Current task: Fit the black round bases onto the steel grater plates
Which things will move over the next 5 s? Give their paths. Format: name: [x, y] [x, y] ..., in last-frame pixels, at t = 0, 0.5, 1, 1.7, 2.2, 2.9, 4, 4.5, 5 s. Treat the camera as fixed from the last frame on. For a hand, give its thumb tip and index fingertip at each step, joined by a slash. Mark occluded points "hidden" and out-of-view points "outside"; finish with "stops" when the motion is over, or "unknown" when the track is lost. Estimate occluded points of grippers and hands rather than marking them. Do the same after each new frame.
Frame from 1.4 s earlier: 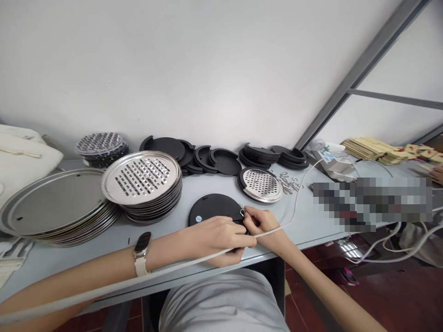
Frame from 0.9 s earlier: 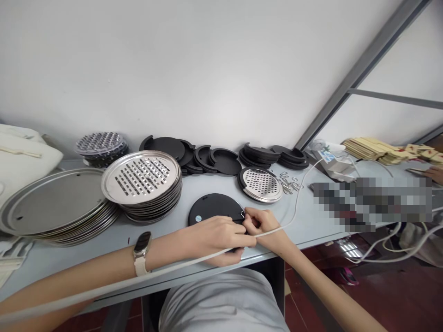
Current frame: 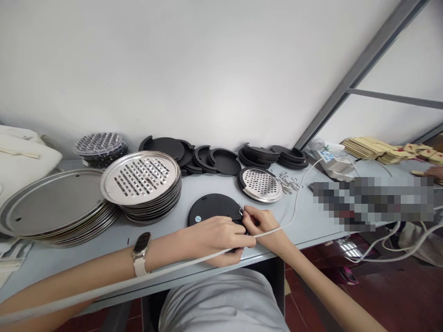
left hand: [240, 248]/[240, 251] [241, 248]/[240, 251] [240, 248]/[241, 251] [239, 248]/[241, 250] [240, 249]/[242, 249] [241, 248]/[240, 251] [241, 250]/[256, 248] [242, 251]/[262, 246] [241, 250]/[260, 246]

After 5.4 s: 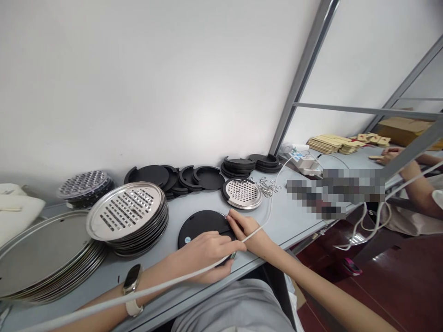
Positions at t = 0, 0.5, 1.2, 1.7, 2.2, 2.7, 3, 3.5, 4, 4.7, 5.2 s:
right hand: [229, 219]/[232, 226] [229, 222]/[234, 229] [231, 228]/[240, 237] [229, 220]/[236, 228] stops

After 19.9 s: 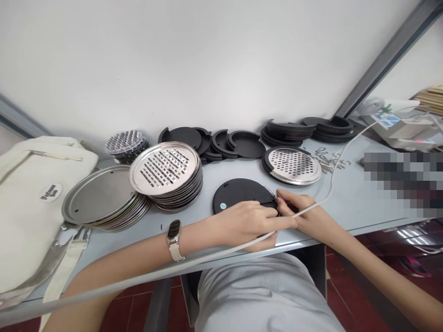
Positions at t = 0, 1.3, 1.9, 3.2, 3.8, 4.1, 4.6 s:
left hand: [275, 232]/[296, 223] [276, 231]/[288, 229] [277, 233]/[293, 228] stops
right hand: [275, 202]/[282, 209] [274, 198]/[281, 203] [275, 197]/[279, 199] [275, 197]/[281, 204] stops

